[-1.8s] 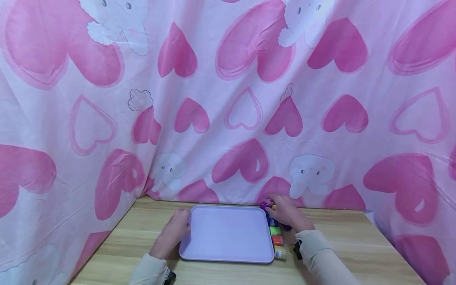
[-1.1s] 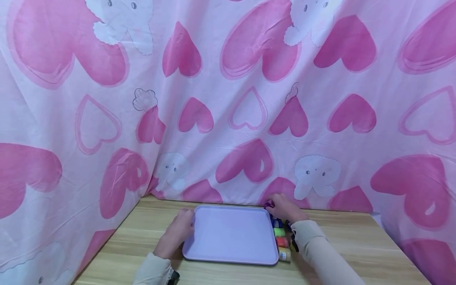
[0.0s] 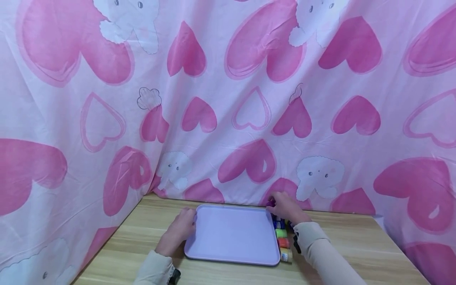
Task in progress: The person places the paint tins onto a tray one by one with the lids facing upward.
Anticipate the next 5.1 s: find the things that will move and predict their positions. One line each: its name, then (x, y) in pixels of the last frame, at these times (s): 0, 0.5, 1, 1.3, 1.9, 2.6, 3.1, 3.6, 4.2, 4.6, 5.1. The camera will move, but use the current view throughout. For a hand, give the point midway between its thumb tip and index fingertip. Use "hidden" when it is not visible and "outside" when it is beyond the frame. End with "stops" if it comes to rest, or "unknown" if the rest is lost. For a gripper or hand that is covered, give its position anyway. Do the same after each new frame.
magenta paint tin: (271, 202) (267, 205) (264, 210) stops
yellow paint tin: (280, 209) (280, 209) (280, 209) (280, 209) (280, 209) (277, 208) (278, 208) (274, 205) (264, 201) (257, 205) (255, 209)
right hand: (268, 207) (263, 211) (260, 214) (262, 212) (276, 205) (275, 209) (276, 209) (270, 206) (261, 201) (255, 206) (253, 211)

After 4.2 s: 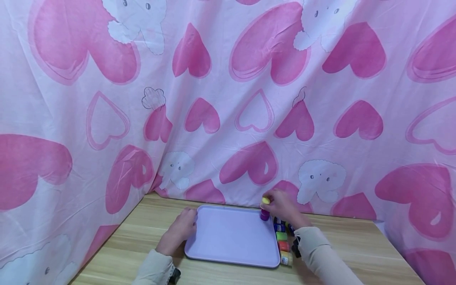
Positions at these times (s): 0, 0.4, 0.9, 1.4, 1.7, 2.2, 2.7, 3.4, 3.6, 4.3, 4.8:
yellow paint tin: (266, 203) (258, 207) (256, 211) (257, 213) stops
right hand: (263, 203) (256, 208) (254, 212) (254, 215) (254, 213) (260, 206) (273, 211) (281, 220) (280, 219) (278, 218) (278, 212)

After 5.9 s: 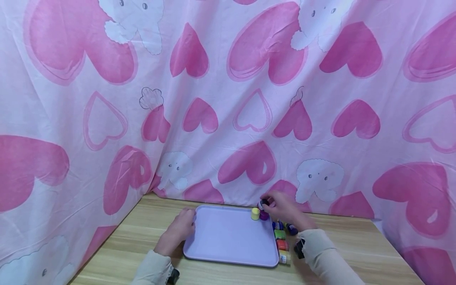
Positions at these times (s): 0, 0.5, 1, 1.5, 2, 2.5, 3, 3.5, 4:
black paint tin: (264, 203) (254, 205) (248, 206) (247, 207) (246, 211) stops
right hand: (263, 204) (252, 205) (245, 207) (246, 209) (244, 215) (246, 215) (251, 206) (262, 207) (276, 210)

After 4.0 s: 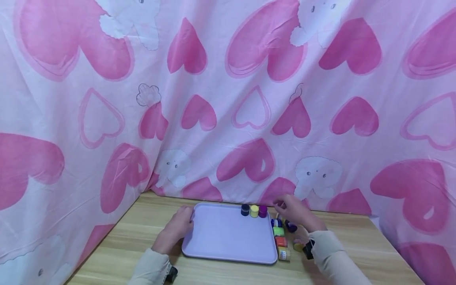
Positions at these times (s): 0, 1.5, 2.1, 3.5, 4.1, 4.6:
yellow paint tin: (281, 217) (281, 215) (280, 214) (271, 214) (267, 216) (264, 219)
right hand: (274, 208) (283, 220) (282, 216) (269, 213) (267, 218) (262, 222)

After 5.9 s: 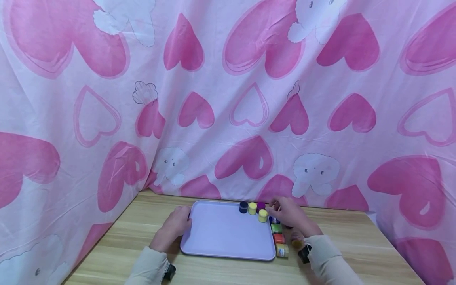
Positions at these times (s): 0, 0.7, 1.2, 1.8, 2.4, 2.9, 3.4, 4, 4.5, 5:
dark violet paint tin: (288, 224) (288, 224) (288, 224) (288, 220) (287, 213) (281, 209) (271, 206) (259, 207) (254, 213) (254, 214)
right hand: (269, 211) (283, 213) (285, 218) (284, 221) (283, 214) (279, 208) (271, 206) (258, 210) (254, 216) (253, 219)

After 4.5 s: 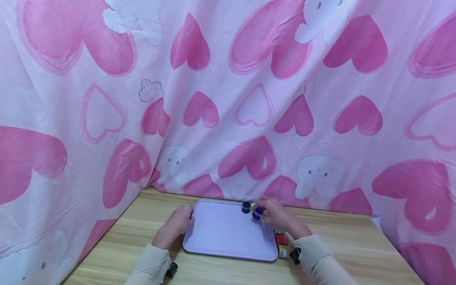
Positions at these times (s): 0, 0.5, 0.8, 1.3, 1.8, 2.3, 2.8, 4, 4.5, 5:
right hand: (257, 217) (256, 219) (256, 219) (258, 216) (266, 211) (275, 215) (282, 223) (280, 219) (279, 221) (279, 217)

